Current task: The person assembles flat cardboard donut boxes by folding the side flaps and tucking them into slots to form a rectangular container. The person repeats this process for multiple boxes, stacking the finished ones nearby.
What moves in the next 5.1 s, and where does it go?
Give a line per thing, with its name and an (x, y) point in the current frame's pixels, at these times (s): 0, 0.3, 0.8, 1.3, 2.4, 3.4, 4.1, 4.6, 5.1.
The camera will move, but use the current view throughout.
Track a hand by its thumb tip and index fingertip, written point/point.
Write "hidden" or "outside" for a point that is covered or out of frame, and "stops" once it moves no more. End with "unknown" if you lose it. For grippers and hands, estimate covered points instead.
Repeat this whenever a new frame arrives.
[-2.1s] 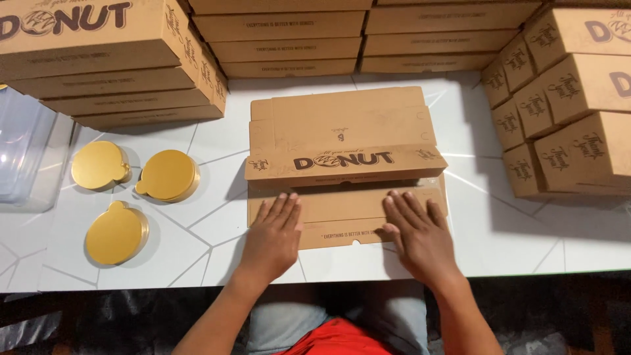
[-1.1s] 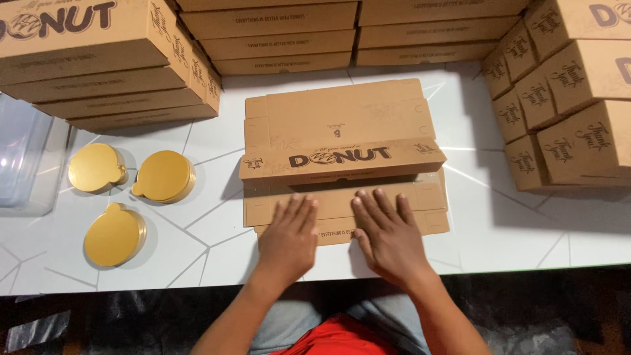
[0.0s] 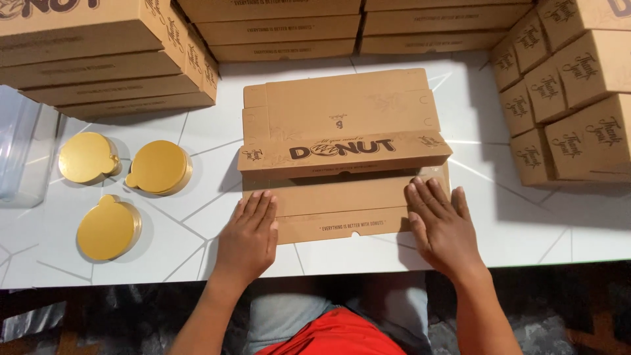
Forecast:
flat cardboard donut box blank: (344, 175) (345, 174) (345, 175) (342, 156) (344, 154) (339, 153) (338, 144) (342, 130) (338, 128)
left hand: (274, 225)/(274, 199) (332, 230)/(335, 203) (307, 219)/(307, 204) (311, 118)/(311, 88) (281, 119)/(283, 105) (311, 226)/(307, 195) (293, 199)/(296, 184) (286, 127)/(277, 138) (294, 122)/(289, 111)
right hand: (412, 217)/(409, 188) (347, 222)/(343, 193) (397, 216)/(396, 191) (384, 215)/(393, 188) (402, 101)/(403, 88) (366, 213)/(362, 193) (387, 191)/(380, 171) (414, 154)/(404, 141) (393, 138)/(389, 105)

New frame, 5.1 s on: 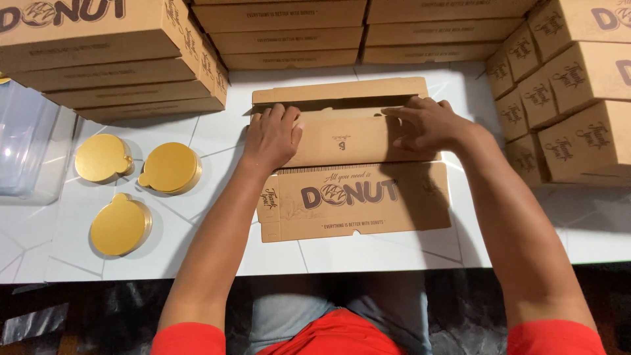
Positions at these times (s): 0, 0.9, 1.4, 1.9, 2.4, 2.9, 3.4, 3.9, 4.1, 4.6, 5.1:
left hand: (300, 127)/(294, 117) (329, 167)/(324, 129) (328, 164)/(323, 127) (313, 161)/(307, 128) (331, 160)/(327, 125) (343, 164)/(338, 128) (321, 161)/(313, 127) (306, 164)/(297, 130) (334, 163)/(328, 127) (312, 162)/(302, 126) (320, 160)/(313, 125)
right hand: (393, 143)/(390, 112) (355, 158)/(366, 120) (379, 160)/(394, 121) (378, 160)/(389, 124) (355, 165)/(361, 123) (348, 163)/(355, 121) (366, 161)/(377, 121) (385, 160)/(396, 125) (362, 158)/(367, 121) (385, 158)/(392, 122) (378, 156)/(385, 121)

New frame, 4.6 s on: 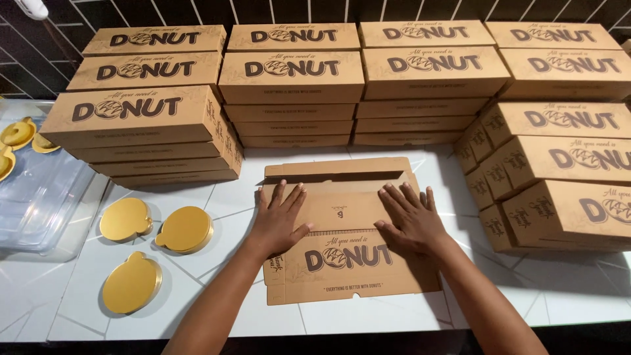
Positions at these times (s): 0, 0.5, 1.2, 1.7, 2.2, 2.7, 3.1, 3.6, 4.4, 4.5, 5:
flat cardboard donut box blank: (339, 201) (339, 199) (339, 201) (341, 202) (342, 222) (344, 224) (345, 236) (342, 220) (340, 213) stops
left hand: (311, 225)/(303, 194) (319, 224)/(313, 193) (309, 230)/(300, 194) (287, 237)/(297, 223) (293, 233)/(291, 236) (303, 181)/(302, 175) (303, 265)/(312, 231) (285, 176)/(297, 164) (301, 272)/(311, 268) (304, 270)/(316, 266) (325, 274)/(318, 233)
right hand: (376, 222)/(381, 192) (370, 221)/(375, 190) (371, 225)/(377, 193) (406, 236)/(401, 225) (369, 277)/(375, 249) (346, 275)/(346, 238) (339, 269)/(356, 257) (361, 276)/(365, 240) (403, 266)/(399, 263) (404, 262)/(396, 261) (401, 265)/(428, 247)

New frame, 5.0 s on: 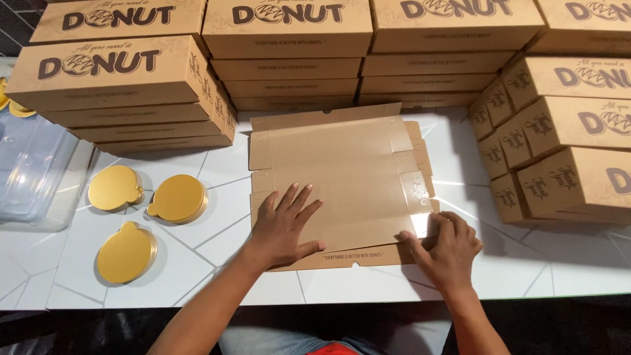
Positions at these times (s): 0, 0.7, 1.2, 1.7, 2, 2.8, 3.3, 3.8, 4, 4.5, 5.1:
right hand: (406, 237)/(435, 218) (411, 233)/(438, 211) (390, 257)/(401, 224) (395, 260)/(402, 227) (394, 264)/(400, 226) (388, 267)/(402, 235) (384, 267)/(396, 230) (372, 263)/(389, 228) (375, 254)/(388, 220) (377, 258)/(390, 226) (379, 255)/(388, 220)

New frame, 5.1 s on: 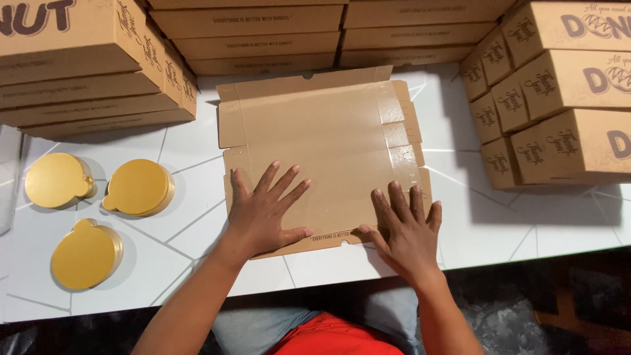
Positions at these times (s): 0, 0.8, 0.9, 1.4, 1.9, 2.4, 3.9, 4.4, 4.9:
flat cardboard donut box blank: (314, 154) (313, 154) (314, 155) (315, 155) (313, 156) (315, 160) (322, 166) stops
right hand: (368, 229)/(377, 193) (367, 242)/(382, 200) (370, 251)/(384, 209) (372, 241)/(386, 200) (371, 222)/(382, 185) (393, 195)/(425, 170) (398, 201)/(393, 173) (380, 190)/(383, 163) (381, 187)/(383, 161)

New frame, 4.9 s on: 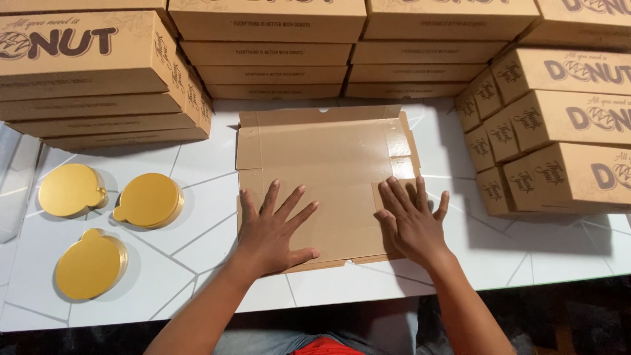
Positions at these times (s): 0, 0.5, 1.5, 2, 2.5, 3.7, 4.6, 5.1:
left hand: (319, 252)/(315, 206) (318, 252)/(315, 205) (318, 251)/(316, 205) (318, 252)/(316, 205) (318, 259)/(312, 208) (322, 266)/(317, 212) stops
right hand: (381, 210)/(383, 185) (380, 207)/(382, 183) (379, 201)/(382, 179) (381, 202)/(383, 182) (394, 197)/(415, 182) (385, 191)/(384, 169) (388, 200)/(387, 180) (388, 197)/(387, 177)

